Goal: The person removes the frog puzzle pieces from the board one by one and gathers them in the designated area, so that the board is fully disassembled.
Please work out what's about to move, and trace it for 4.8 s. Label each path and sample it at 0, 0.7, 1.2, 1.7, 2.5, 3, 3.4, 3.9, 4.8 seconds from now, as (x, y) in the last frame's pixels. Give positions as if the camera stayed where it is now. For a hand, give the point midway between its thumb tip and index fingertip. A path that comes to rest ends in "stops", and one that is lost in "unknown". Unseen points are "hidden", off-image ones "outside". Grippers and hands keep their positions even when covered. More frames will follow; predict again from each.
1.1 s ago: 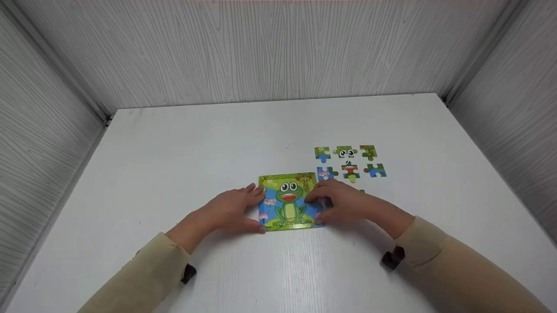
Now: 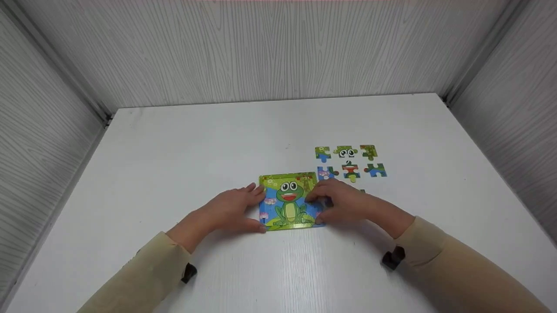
blue and green corner puzzle piece: (309, 214) (310, 213) (310, 213) (309, 212) (311, 211) (326, 198) (355, 192) (374, 191) (382, 192)
right hand: (307, 208) (307, 207) (308, 207) (307, 207) (309, 205) (324, 193) (353, 184) (372, 185) (378, 187)

